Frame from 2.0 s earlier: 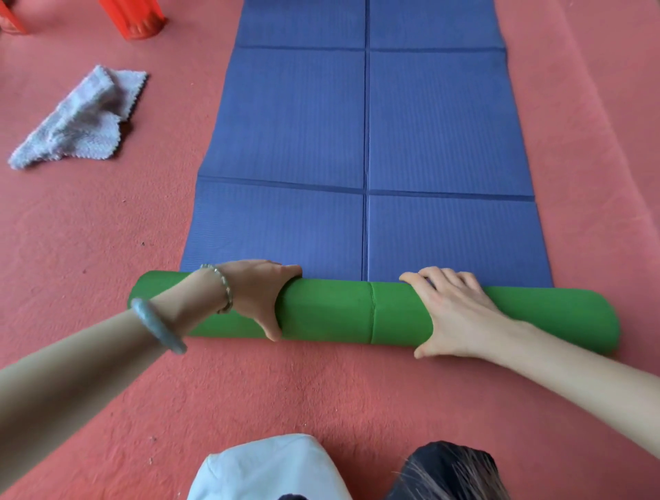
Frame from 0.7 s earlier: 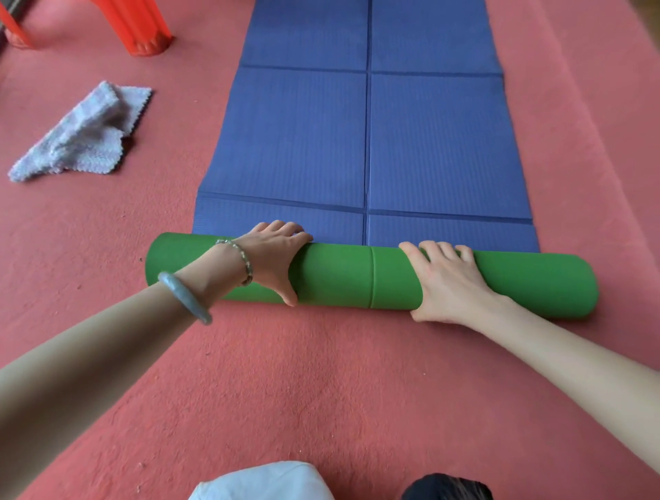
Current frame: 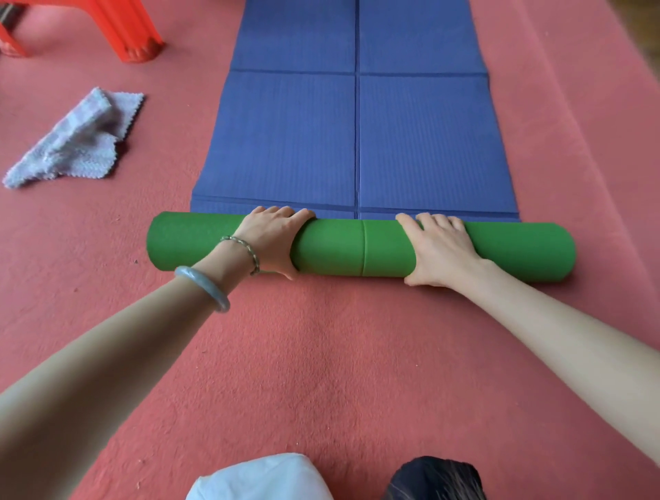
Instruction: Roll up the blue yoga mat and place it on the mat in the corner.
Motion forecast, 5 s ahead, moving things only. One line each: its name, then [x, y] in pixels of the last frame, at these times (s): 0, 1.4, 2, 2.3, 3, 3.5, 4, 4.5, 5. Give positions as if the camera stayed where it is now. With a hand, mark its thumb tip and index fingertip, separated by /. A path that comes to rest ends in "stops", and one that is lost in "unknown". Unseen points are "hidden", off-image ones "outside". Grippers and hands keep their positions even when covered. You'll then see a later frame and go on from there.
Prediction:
blue and green yoga mat: [358, 170] [352, 194] [352, 173] [353, 167] [360, 234] [360, 220] [359, 203] [360, 188] [360, 177]
left hand: [297, 278]/[312, 217] [308, 312]/[322, 255] [306, 286]/[316, 223] [304, 274]/[313, 202] [280, 372]/[299, 294] [304, 361]/[317, 265] [315, 302]/[328, 236] [294, 288]/[302, 216] [295, 272]/[298, 194]
right hand: [406, 281]/[400, 211] [400, 327]/[394, 239] [404, 298]/[393, 211] [408, 271]/[397, 194] [422, 361]/[398, 286] [428, 323]/[396, 272] [407, 314]/[393, 229] [405, 293]/[394, 208] [408, 267]/[395, 193]

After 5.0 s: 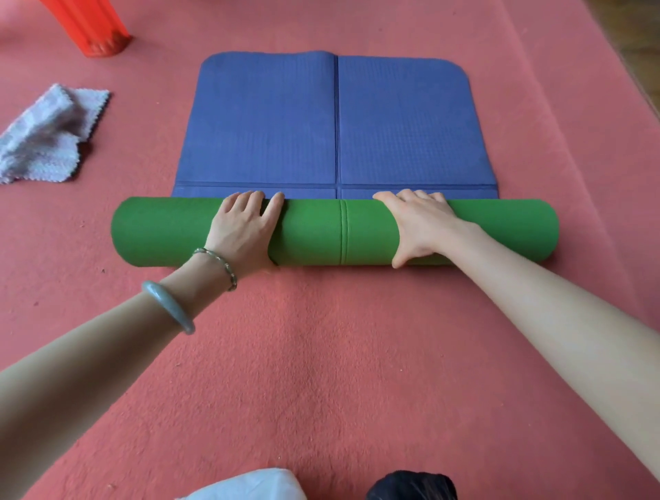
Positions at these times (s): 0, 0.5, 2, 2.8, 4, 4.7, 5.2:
blue and green yoga mat: [338, 177] [341, 241] [339, 204] [341, 233] [341, 235] [342, 245] [344, 290]
left hand: [273, 278]/[275, 196] [256, 363]/[263, 283] [275, 281]/[274, 207] [265, 318]/[267, 244] [278, 323]/[286, 226] [273, 312]/[289, 230] [272, 356]/[287, 258]
right hand: [391, 269]/[376, 193] [405, 348]/[379, 266] [387, 280]/[374, 196] [400, 309]/[383, 233] [382, 300]/[371, 213] [387, 303]/[364, 222] [394, 347]/[357, 261]

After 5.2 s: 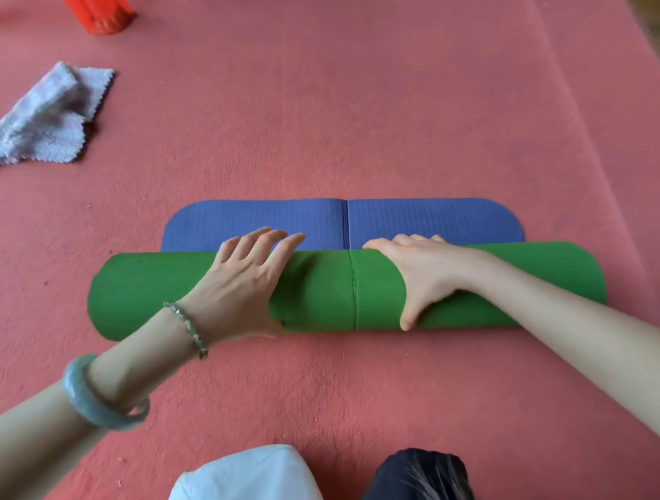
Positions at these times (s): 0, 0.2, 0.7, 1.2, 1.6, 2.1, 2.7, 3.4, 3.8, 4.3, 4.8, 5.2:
blue and green yoga mat: [351, 273] [350, 266] [347, 239] [350, 268] [347, 289] [345, 258] [340, 225] [330, 243] [333, 238] hidden hidden hidden
left hand: [278, 337]/[294, 240] [277, 350]/[284, 249] [291, 274]/[301, 181] [270, 315]/[287, 230] [281, 336]/[298, 254] [278, 268]/[300, 219] [309, 268]/[303, 184] [315, 262]/[310, 225] [308, 261]/[310, 234] unknown
right hand: [401, 331]/[365, 244] [403, 303]/[361, 238] [393, 281]/[372, 188] [400, 309]/[372, 221] [408, 306]/[363, 226] [394, 297]/[358, 204] [376, 255]/[355, 163] [376, 209]/[433, 239] [358, 212]/[363, 211] unknown

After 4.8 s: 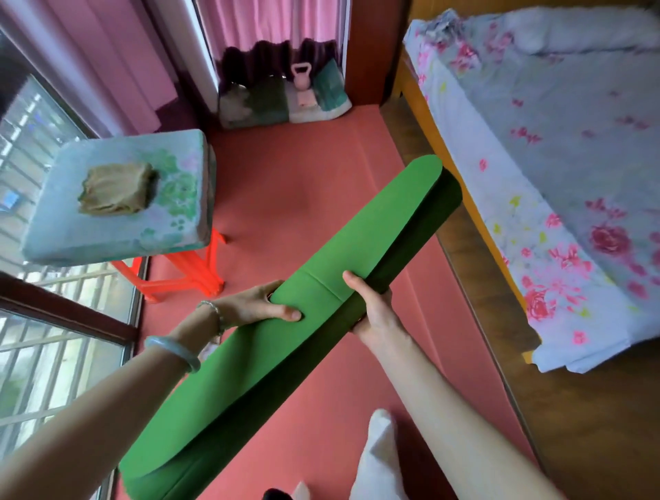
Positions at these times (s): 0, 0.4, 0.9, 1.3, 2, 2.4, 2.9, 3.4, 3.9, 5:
blue and green yoga mat: [320, 297] [366, 206] [350, 105] [321, 36] outside outside outside outside [256, 67] [257, 74]
left hand: [300, 320]/[302, 290] [360, 210]/[338, 209] [348, 99]/[324, 115] [318, 29]/[299, 57] outside/[282, 5] outside outside outside/[238, 12] [252, 57]/[250, 74] [248, 77]/[242, 75]
right hand: [336, 277]/[353, 267] [384, 183]/[387, 190] [364, 86]/[364, 98] [333, 25]/[335, 39] outside outside outside outside/[256, 14] [260, 64]/[267, 73] [262, 73]/[276, 81]

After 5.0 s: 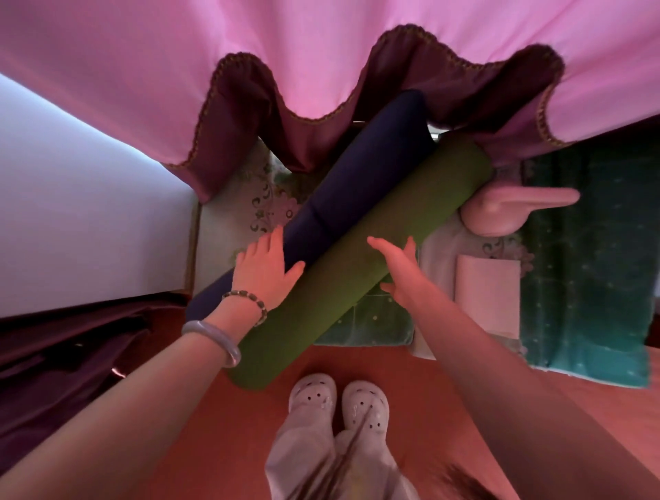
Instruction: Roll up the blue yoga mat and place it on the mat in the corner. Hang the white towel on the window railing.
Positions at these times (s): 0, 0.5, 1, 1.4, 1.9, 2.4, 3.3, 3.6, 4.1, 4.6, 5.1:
blue and green yoga mat: [340, 242] [350, 258] [350, 258] [350, 258] [350, 258] hidden hidden hidden hidden hidden hidden
left hand: [302, 257]/[278, 221] [328, 270]/[306, 210] unknown
right hand: [365, 237]/[408, 240] [386, 260]/[423, 211] unknown

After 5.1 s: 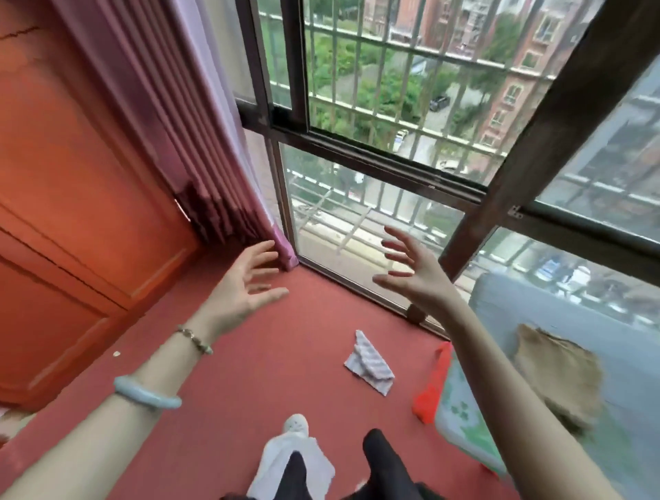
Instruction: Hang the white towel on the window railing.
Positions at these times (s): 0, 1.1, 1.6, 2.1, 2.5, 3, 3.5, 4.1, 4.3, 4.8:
white striped towel: [369, 364] [369, 364] [369, 364] [363, 360] [365, 315] [365, 224] [356, 148] [396, 91] [389, 126] [369, 164]
left hand: [289, 293]/[277, 243] [342, 305]/[345, 298] [346, 350]/[352, 339] [360, 346]/[359, 346] [355, 298]/[358, 298] [330, 204]/[334, 203] [320, 108]/[330, 101] [357, 69]/[362, 67] [352, 107]/[354, 106] [327, 159]/[330, 159]
right hand: [371, 279]/[384, 228] [375, 332]/[380, 325] [361, 362]/[372, 364] [375, 360]/[375, 358] [380, 314]/[375, 307] [396, 211]/[387, 209] [403, 124]/[393, 123] [436, 83]/[428, 78] [423, 125]/[415, 122] [397, 172]/[388, 172]

